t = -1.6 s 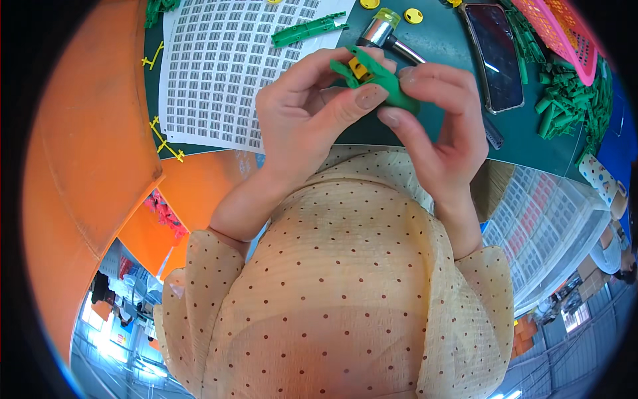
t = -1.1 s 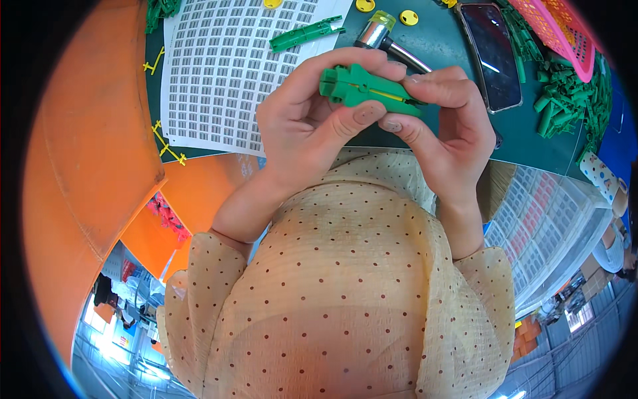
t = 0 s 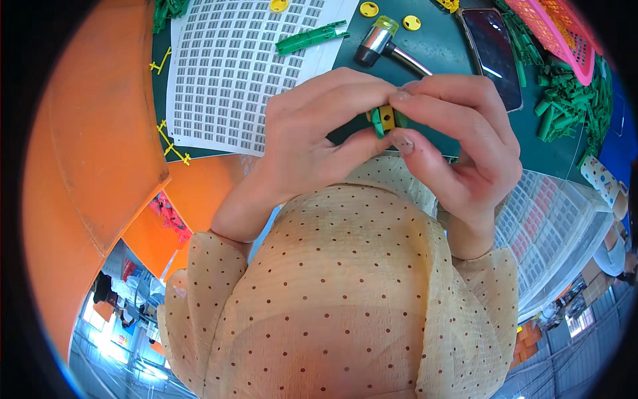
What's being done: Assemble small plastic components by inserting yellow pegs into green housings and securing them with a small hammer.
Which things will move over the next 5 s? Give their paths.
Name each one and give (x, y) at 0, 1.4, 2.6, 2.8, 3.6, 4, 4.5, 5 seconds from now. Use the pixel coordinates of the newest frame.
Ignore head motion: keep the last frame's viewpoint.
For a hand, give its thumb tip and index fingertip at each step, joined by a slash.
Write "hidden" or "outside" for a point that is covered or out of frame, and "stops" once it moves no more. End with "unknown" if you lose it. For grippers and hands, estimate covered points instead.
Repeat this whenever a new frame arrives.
green plastic housing assembly: (387, 119) (390, 114) (390, 97) (388, 96) (389, 95) (390, 94) (418, 119) (469, 170)
round yellow cap: (411, 23) (411, 23) (399, 94) (399, 94) (403, 96) (405, 94) (429, 116) (480, 175)
small hammer with black handle: (409, 61) (409, 61) (409, 61) (409, 61) (482, 114) (479, 114) (436, 42) (436, 42)
left hand: (386, 133)/(394, 93) (376, 135)/(381, 95) (379, 104)/(395, 78) (380, 103)/(394, 77) (389, 104)/(401, 80) (389, 103)/(399, 78) (406, 123)/(429, 71) (309, 49)/(303, 23)
right hand: (398, 138)/(402, 99) (388, 127)/(388, 97) (401, 110)/(402, 83) (394, 108)/(408, 83) (484, 141)/(477, 130) (482, 138)/(463, 120) (424, 118)/(428, 103) (528, 163)/(537, 159)

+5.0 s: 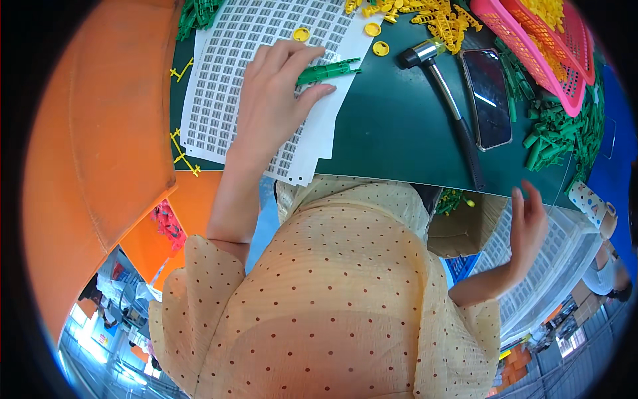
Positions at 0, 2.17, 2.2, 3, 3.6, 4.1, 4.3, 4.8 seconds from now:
green housing half: (325, 72) (392, 117) (392, 117) (388, 117) (385, 117) (384, 116) (386, 117) (392, 116)
yellow ribbed plastic insert: hidden (435, 104) (429, 108) (399, 123) (386, 115) stops
left hand: (326, 79)/(324, 55) (411, 130)/(404, 107) (406, 130)/(402, 107) (380, 140)/(378, 117) (364, 119)/(368, 101) (365, 118)/(373, 104) (365, 118)/(374, 108) (362, 121)/(368, 115)
right hand: (516, 192)/(525, 188) (440, 104)/(450, 77) (434, 109)/(445, 82) (400, 137)/(403, 109) (391, 127)/(391, 107) (389, 123)/(390, 107) (388, 122)/(393, 112) (408, 125)/(413, 104)

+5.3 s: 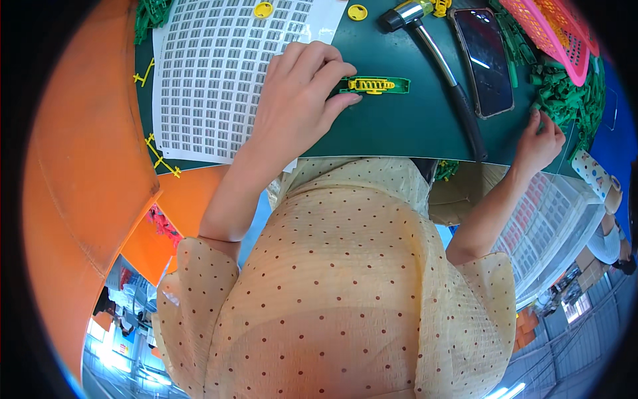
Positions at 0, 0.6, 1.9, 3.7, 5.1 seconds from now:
green housing half: (377, 86) (383, 88) (369, 82) (359, 101) (395, 100)
yellow ribbed plastic insert: (372, 86) (379, 87) (370, 78) (338, 102) (397, 91)
green housing half: hidden (538, 80) (387, 78) (369, 91) (406, 93)
left hand: (348, 95)/(351, 73) (368, 103)/(367, 65) (361, 83)/(352, 36) (372, 113)/(361, 59) (384, 125)/(390, 78)
right hand: (532, 107)/(540, 112) (531, 108)/(544, 102) (395, 128)/(400, 97) (380, 129)/(406, 96) (411, 119)/(418, 76)

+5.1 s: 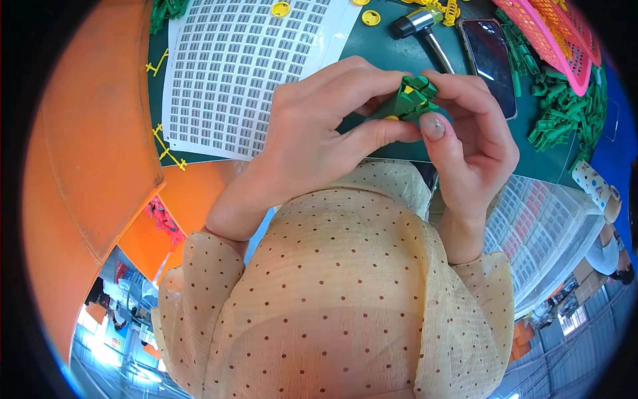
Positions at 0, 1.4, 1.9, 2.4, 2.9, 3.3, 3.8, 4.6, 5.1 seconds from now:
green housing half: (404, 102) (401, 117) (408, 129) (400, 101) (382, 114) (351, 72) (366, 59) (362, 61) (362, 62)
yellow ribbed plastic insert: (407, 94) (377, 111) (388, 103) (399, 95) hidden hidden hidden hidden hidden
green housing half: (415, 96) (407, 107) (414, 120) (405, 92) (383, 109) (352, 67) (368, 55) (362, 58) (362, 59)
round yellow cap: (371, 18) (371, 18) (371, 18) (371, 18) (371, 18) (371, 18) (382, 29) (362, 54) (366, 58)
left hand: (392, 126)/(400, 81) (381, 125)/(399, 89) (390, 140)/(401, 102) (378, 121)/(387, 85) (397, 144)/(395, 99) (367, 96)/(363, 57) (365, 70)/(369, 41) (370, 75)/(367, 44) (371, 74)/(367, 47)
right hand: (419, 120)/(426, 79) (417, 139)/(426, 100) (413, 149)/(425, 111) (428, 123)/(444, 87) (376, 128)/(384, 102) (381, 92)/(392, 55) (393, 44)/(389, 20) (373, 74)/(373, 44) (372, 75)/(376, 49)

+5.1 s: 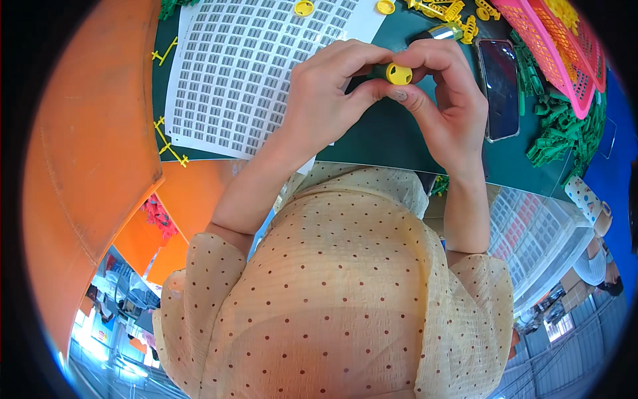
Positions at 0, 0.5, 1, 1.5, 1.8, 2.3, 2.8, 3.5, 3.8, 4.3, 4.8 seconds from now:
small hammer with black handle: (444, 35) (444, 35) (510, 103) (489, 75) (442, 54) stops
green housing half: (381, 72) (383, 73) (382, 70) (381, 70) (407, 101) (498, 211) hidden hidden hidden hidden hidden
green housing half: (382, 69) (384, 70) (383, 67) (382, 67) (408, 99) (498, 209) hidden hidden hidden hidden hidden
round yellow cap: (399, 74) (401, 75) (401, 72) (400, 71) (424, 102) (510, 213) hidden hidden hidden hidden hidden
green housing half: hidden hidden hidden hidden hidden hidden hidden (377, 77) (388, 98) (392, 103) (386, 102)
left hand: (388, 84)/(388, 57) (384, 85)/(392, 57) (384, 82)/(395, 59) (381, 81)/(395, 58) (413, 114)/(411, 89) outside (225, 10)/outside (358, 96)/(352, 81) (364, 114)/(372, 99) (374, 113)/(390, 93) (362, 84)/(363, 70)
right hand: (392, 86)/(400, 62) (407, 96)/(427, 52) (497, 126)/(482, 114) (479, 102)/(462, 95) (438, 100)/(454, 76) (526, 213)/(533, 215) (485, 86)/(492, 75) outside outside outside outside

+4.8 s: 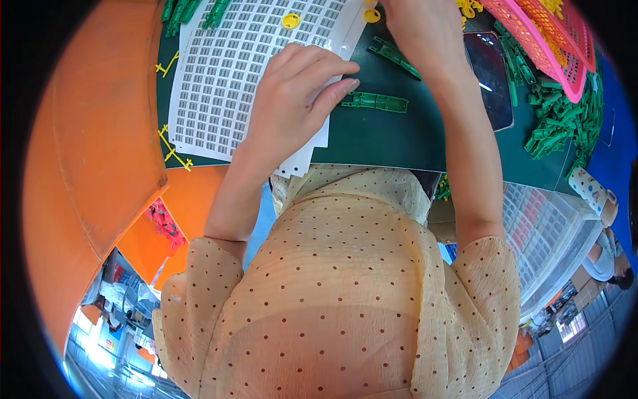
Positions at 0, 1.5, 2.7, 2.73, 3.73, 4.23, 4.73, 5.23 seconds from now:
green housing half: (375, 102) hidden (373, 97) (372, 97) (374, 100) (370, 98) (370, 97) (375, 87)
yellow ribbed plastic insert: hidden (400, 95) (376, 100) (375, 100) (373, 100) (369, 100) (372, 98) (381, 90)
left hand: (350, 86)/(350, 72) (374, 107)/(371, 76) (351, 106)/(361, 77) (352, 107)/(360, 79) (352, 106)/(353, 90) (352, 108)/(358, 97) (347, 108)/(356, 101) (384, 110)/(380, 80)
right hand: outside (399, 106)/(414, 77) (384, 110)/(382, 93) (384, 110)/(380, 93) (380, 111)/(375, 94) (378, 112)/(374, 101) (381, 105)/(380, 90) (379, 109)/(387, 86)

